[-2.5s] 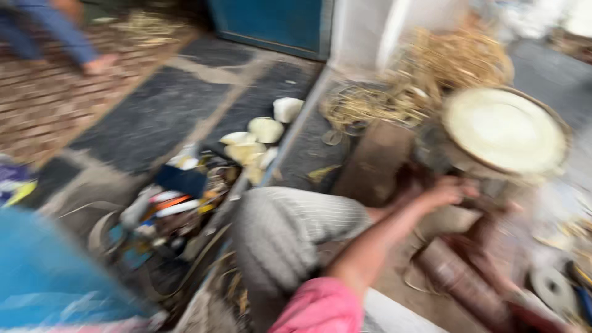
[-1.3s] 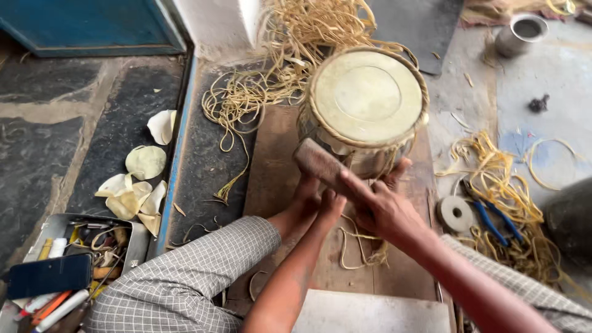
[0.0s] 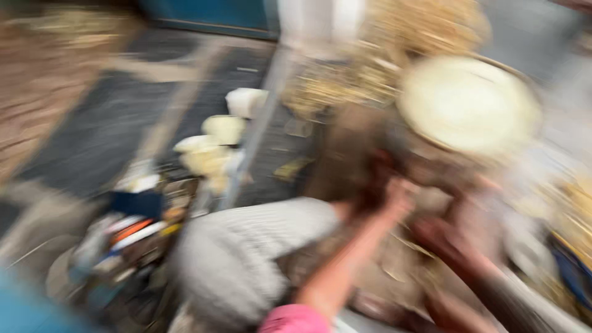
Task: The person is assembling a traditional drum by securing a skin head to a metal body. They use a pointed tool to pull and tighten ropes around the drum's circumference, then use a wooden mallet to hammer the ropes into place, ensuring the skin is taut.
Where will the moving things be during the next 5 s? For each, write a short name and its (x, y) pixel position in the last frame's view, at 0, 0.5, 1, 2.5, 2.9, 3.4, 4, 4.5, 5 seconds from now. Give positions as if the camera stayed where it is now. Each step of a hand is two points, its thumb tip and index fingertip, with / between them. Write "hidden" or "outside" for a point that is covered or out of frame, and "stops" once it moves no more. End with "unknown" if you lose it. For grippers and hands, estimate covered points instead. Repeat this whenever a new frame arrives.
metal drum with skin head: (462, 120) (407, 99) (408, 111) (430, 120) (430, 94) (420, 89) (414, 88) (424, 91) (425, 98)
drum lacing rope: (407, 250) (386, 227) (406, 173) (397, 250) (393, 195) (407, 159) (402, 151) (394, 174) (387, 209)
left hand: (395, 175)/(395, 177) (391, 175)/(387, 176) (407, 175)/(402, 177) (431, 162)/(435, 170) (426, 108)/(427, 119) (420, 95)/(421, 106) (420, 92)/(419, 103) (420, 91)/(418, 104) (422, 123)/(421, 131)
right hand: (398, 225)/(400, 200) (424, 159)/(434, 156) (428, 177)/(432, 176) (396, 214)/(407, 196) (401, 208)/(400, 196) (394, 171)/(393, 172) (401, 161)/(404, 164) (386, 187)/(388, 185) (375, 252)/(380, 249)

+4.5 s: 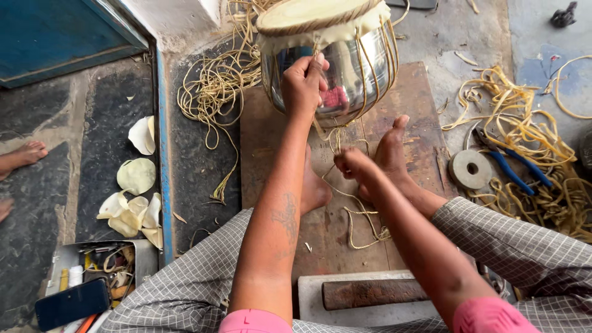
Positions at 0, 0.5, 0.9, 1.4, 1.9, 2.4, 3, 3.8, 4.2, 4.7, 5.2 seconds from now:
metal drum with skin head: (327, 54) (328, 59) (329, 77) (335, 80) (333, 101) (343, 100) (355, 84) (352, 88) (351, 84) (342, 77) (344, 87)
wooden mallet: (393, 291) (393, 291) (393, 291) (393, 291) (397, 272) (464, 257) (323, 186) (364, 245) (397, 294) (389, 251) (389, 251)
drum lacing rope: (335, 148) (334, 192) (359, 218) (353, 196) (376, 155) (371, 206) (362, 217) (367, 207) (363, 213) (350, 212) (355, 222)
left hand: (322, 56)/(327, 70) (332, 95)/(337, 102) (345, 138)/(349, 144) (349, 150)/(352, 150) (334, 123)/(336, 125) (340, 159)/(346, 161) (345, 163)/(345, 168) (341, 163)/(346, 160) (348, 161)/(351, 168) (340, 159)/(342, 160) (345, 160)/(339, 153)
right hand: (340, 157)/(342, 154) (341, 232)/(346, 227) (370, 265)/(378, 261) (373, 140)/(377, 130) (413, 284)/(390, 259) (472, 302)/(454, 242) (347, 229)/(352, 175) (383, 279)/(369, 231) (383, 269)/(380, 254) (366, 198)/(364, 203) (357, 245)/(366, 262)

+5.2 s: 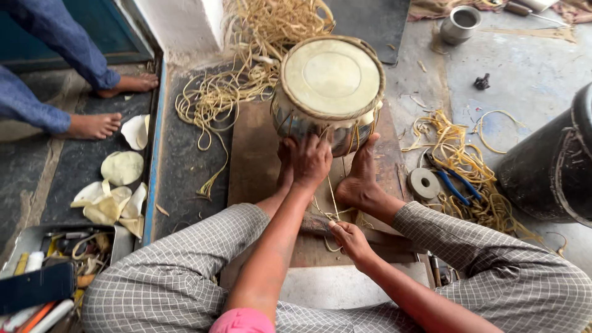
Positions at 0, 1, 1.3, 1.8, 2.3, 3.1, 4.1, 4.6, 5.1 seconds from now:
metal drum with skin head: (328, 94) (325, 105) (332, 113) (328, 108) (328, 108) (328, 108) (326, 94) (341, 90) (337, 91)
drum lacing rope: (333, 199) (469, 193) (397, 230) (293, 186) (295, 171) (335, 190) (369, 183) (378, 182) (383, 121)
left hand: (328, 146)/(324, 140) (344, 145)/(344, 123) (346, 170)/(343, 150) (241, 146)/(254, 153) (303, 167)/(313, 167) (312, 182)/(307, 187) (369, 121)/(369, 100) (357, 127)/(371, 116) (383, 126)/(380, 127)
right hand: (333, 222)/(339, 237) (381, 155)/(381, 158) (358, 134)/(363, 141) (332, 43)/(339, 47) (375, 207)/(366, 196) (365, 214)/(361, 200) (385, 194)/(380, 201) (416, 193)/(402, 201) (422, 100)/(420, 100)

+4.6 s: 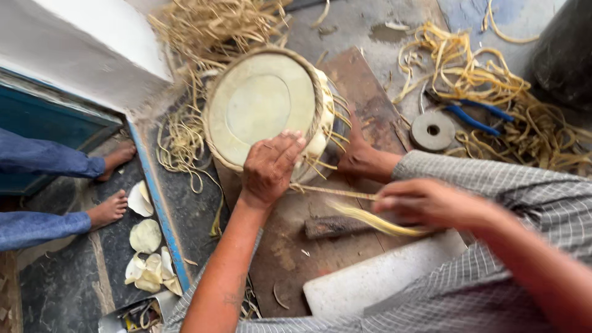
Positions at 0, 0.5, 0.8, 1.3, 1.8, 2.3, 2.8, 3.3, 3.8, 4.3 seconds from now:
metal drum with skin head: (268, 116) (271, 112) (265, 119) (267, 127) (265, 120) (264, 115) (269, 126) (272, 129) (273, 127) (269, 124)
drum lacing rope: (347, 194) (335, 115) (328, 117) (331, 129) (336, 134) (335, 135) (330, 116) (336, 120) (338, 122) (343, 132)
left hand: (294, 154)/(301, 139) (329, 132)/(326, 135) (325, 135)/(324, 138) (320, 152)/(317, 150) (326, 149)/(319, 145) (324, 131)/(325, 125) (326, 130)/(323, 123) (329, 133)/(325, 122) (328, 133)/(327, 126) (328, 133)/(327, 127)
right hand: (389, 193)/(381, 204) (369, 73)/(367, 74) (331, 102)/(332, 96) (335, 126)/(337, 122) (343, 146)/(347, 148) (343, 160)/(344, 150) (335, 119)/(334, 111) (334, 123)/(337, 119) (347, 130)/(349, 128) (350, 136)/(350, 139)

